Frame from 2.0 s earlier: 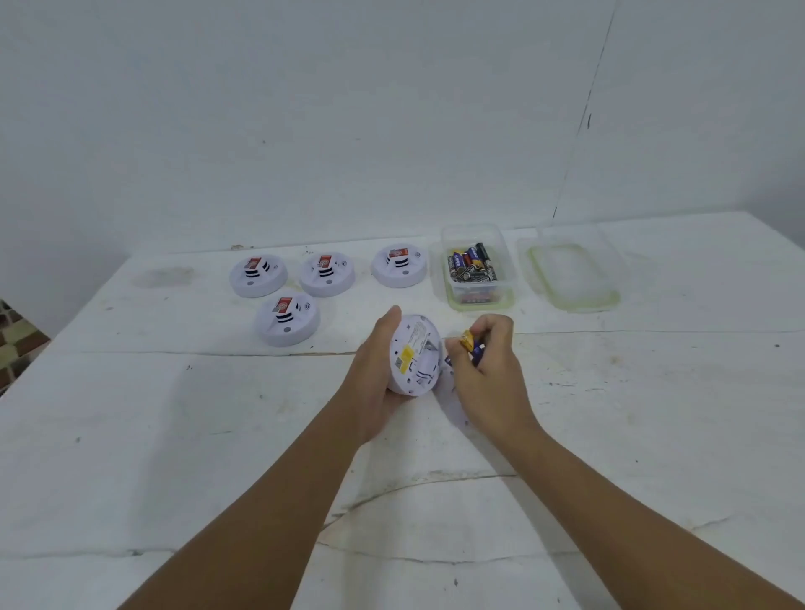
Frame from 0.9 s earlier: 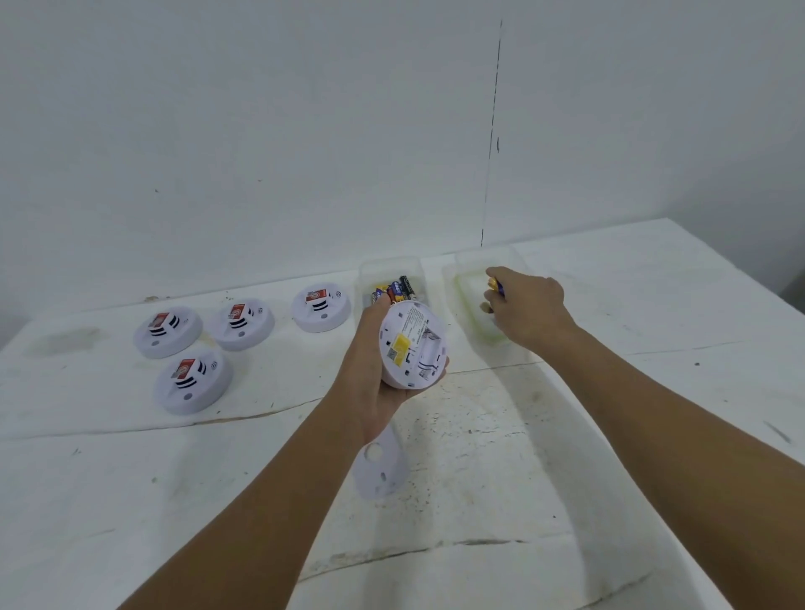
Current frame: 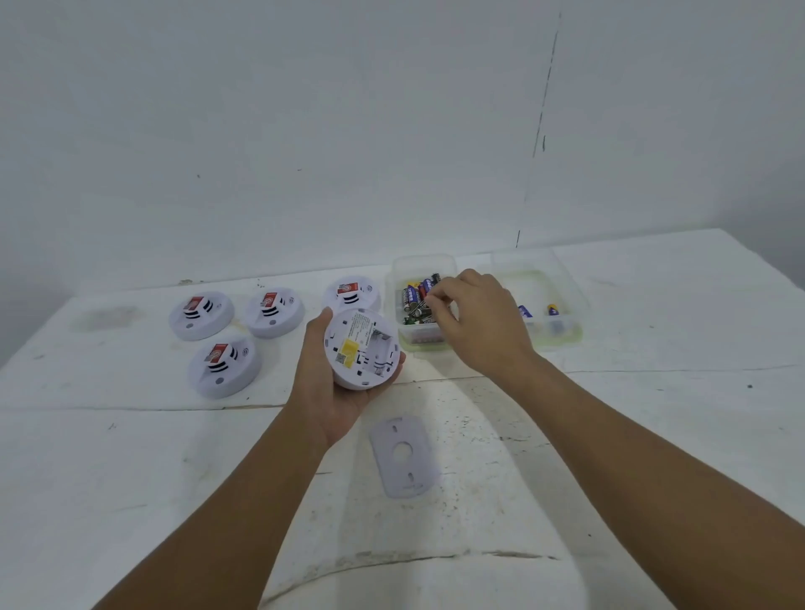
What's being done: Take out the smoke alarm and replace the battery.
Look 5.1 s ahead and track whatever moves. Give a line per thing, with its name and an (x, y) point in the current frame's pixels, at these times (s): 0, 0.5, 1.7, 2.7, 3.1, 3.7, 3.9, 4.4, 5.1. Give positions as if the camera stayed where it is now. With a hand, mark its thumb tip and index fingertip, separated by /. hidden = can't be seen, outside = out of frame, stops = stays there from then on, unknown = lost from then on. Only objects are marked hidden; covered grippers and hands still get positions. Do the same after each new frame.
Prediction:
white round smoke alarm: (362, 350) (350, 358) (344, 361) (344, 376) stops
blue and yellow AA battery: hidden hidden (375, 342) (369, 373) (367, 375) (371, 378) stops
left hand: (334, 311)/(370, 318) (321, 324)/(361, 335) (317, 327)/(360, 334) (318, 342)/(365, 351) stops
right hand: (434, 298)/(433, 302) (418, 283)/(415, 286) (357, 360)/(377, 326) (363, 389)/(374, 354) (351, 391)/(372, 357) (374, 377)/(375, 360) (383, 375)/(380, 360) (376, 375)/(379, 368) (380, 379)/(375, 359)

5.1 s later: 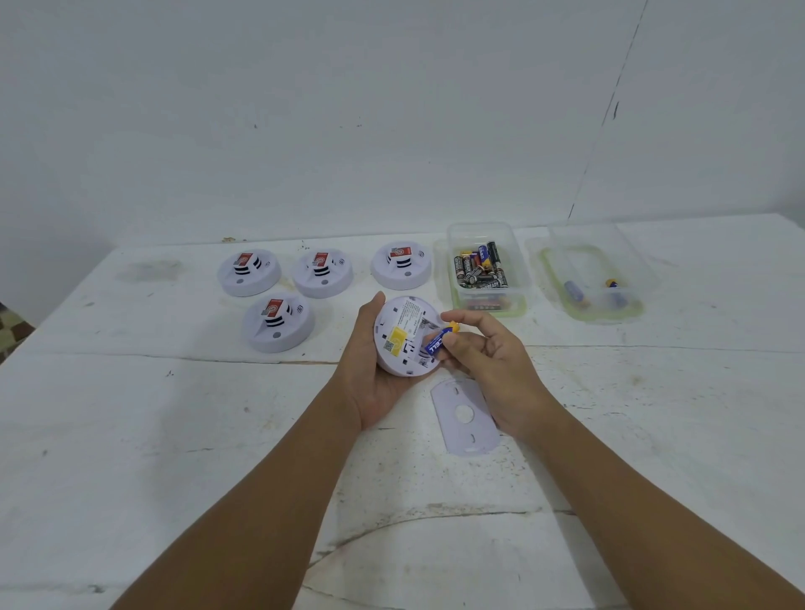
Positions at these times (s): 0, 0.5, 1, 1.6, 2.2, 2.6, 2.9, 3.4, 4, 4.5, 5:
white round smoke alarm: (407, 336) (408, 337) (408, 335) (408, 336) (408, 337) (408, 337) (407, 335) (407, 335) (407, 333) (412, 339) (419, 308)
blue and yellow AA battery: (439, 340) (446, 338) (441, 342) (439, 347) (435, 341) (433, 341) (427, 335) (419, 339) (418, 336) (421, 343) (425, 310)
left hand: (383, 300)/(425, 312) (386, 296)/(423, 313) (385, 299)/(425, 313) (385, 299)/(425, 313) (383, 300)/(427, 316) (384, 300)/(426, 315) (383, 300)/(425, 315) (383, 298)/(424, 314) (383, 299)/(424, 314) (387, 301)/(426, 316) (396, 262)/(425, 274)
right hand: (447, 340)/(442, 320) (451, 339)/(445, 316) (447, 333)/(447, 338) (446, 336)/(443, 335) (456, 330)/(440, 337) (453, 329)/(443, 338) (447, 331)/(441, 340) (420, 356)/(417, 335) (411, 361)/(428, 342) (430, 327)/(444, 325) (473, 272)/(469, 274)

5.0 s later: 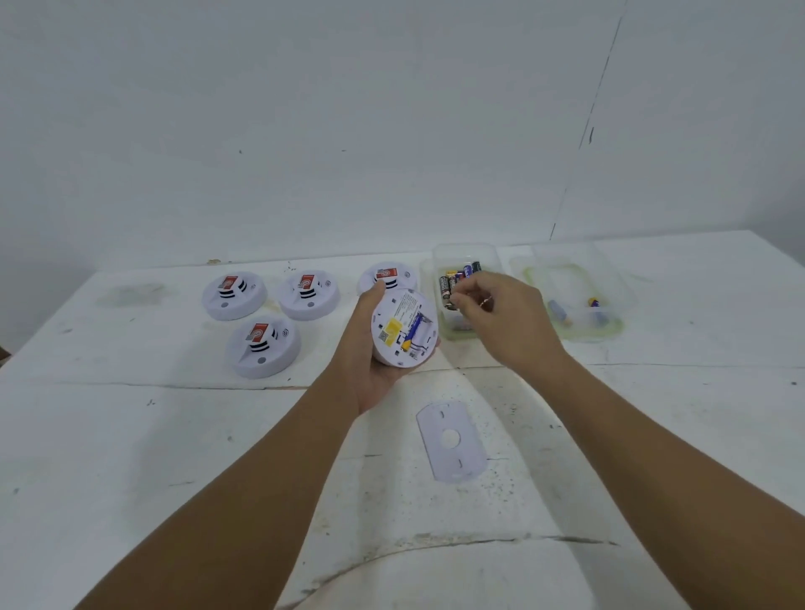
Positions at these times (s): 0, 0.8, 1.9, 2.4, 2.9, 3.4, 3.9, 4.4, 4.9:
white round smoke alarm: (405, 330) (397, 328) (380, 370) stops
blue and yellow AA battery: (411, 332) (405, 330) (392, 373) stops
left hand: (382, 285)/(411, 295) (374, 295)/(408, 303) (353, 331)/(399, 346) (357, 330)/(402, 348) (358, 330)/(401, 346) (358, 331)/(403, 349) (360, 330)/(404, 348) (359, 330)/(411, 349) (358, 332)/(404, 350)
right hand: (458, 295)/(454, 296) (475, 280)/(473, 285) (414, 365)/(430, 376) (411, 361)/(434, 386) (413, 356)/(447, 392) (413, 352)/(451, 390) (418, 356)/(429, 375) (399, 369)/(410, 353) (411, 375)/(410, 362)

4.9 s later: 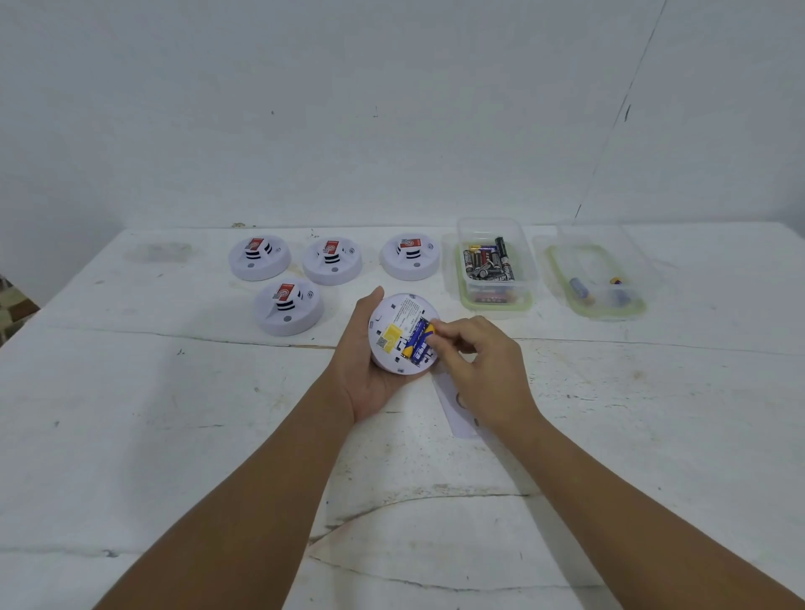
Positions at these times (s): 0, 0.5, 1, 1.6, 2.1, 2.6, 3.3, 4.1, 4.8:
white round smoke alarm: (404, 333) (404, 332) (405, 331) (403, 347) (402, 352) (404, 345) (397, 345) (409, 342) (414, 356)
white plastic mounting plate: (455, 409) (455, 409) (462, 388) (414, 350) (411, 359) (414, 355) (408, 352) hidden hidden
left hand: (384, 295)/(427, 316) (382, 294)/(425, 313) (378, 293)/(419, 310) (390, 301)/(432, 315) (386, 303)/(426, 322) (388, 297)/(429, 318) (384, 292)/(423, 316) (396, 304)/(395, 292) (377, 343)/(389, 350)
right hand: (434, 339)/(433, 327) (434, 331)/(430, 324) (447, 405)/(481, 370) (398, 376)/(407, 304) (398, 378)/(402, 312) (397, 369)/(409, 305) (394, 367)/(410, 307) (430, 333)/(425, 309) (431, 370)/(426, 342)

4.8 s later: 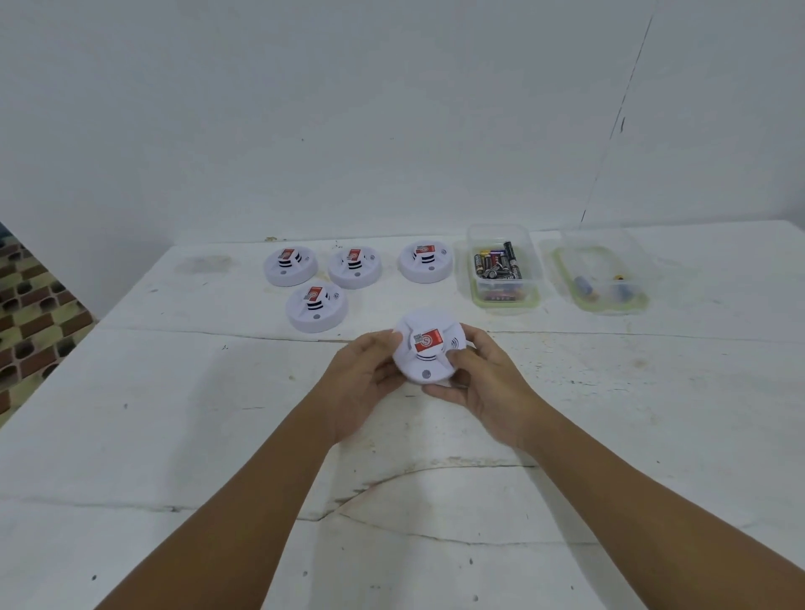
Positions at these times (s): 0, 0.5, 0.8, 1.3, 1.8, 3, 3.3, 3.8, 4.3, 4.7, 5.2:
left hand: (396, 334)/(407, 341) (396, 348)/(402, 346) stops
right hand: (444, 358)/(440, 334) (426, 381)/(428, 331) (423, 388)/(434, 329) (423, 388)/(433, 331) (428, 382)/(433, 328) (427, 389)/(428, 333) stops

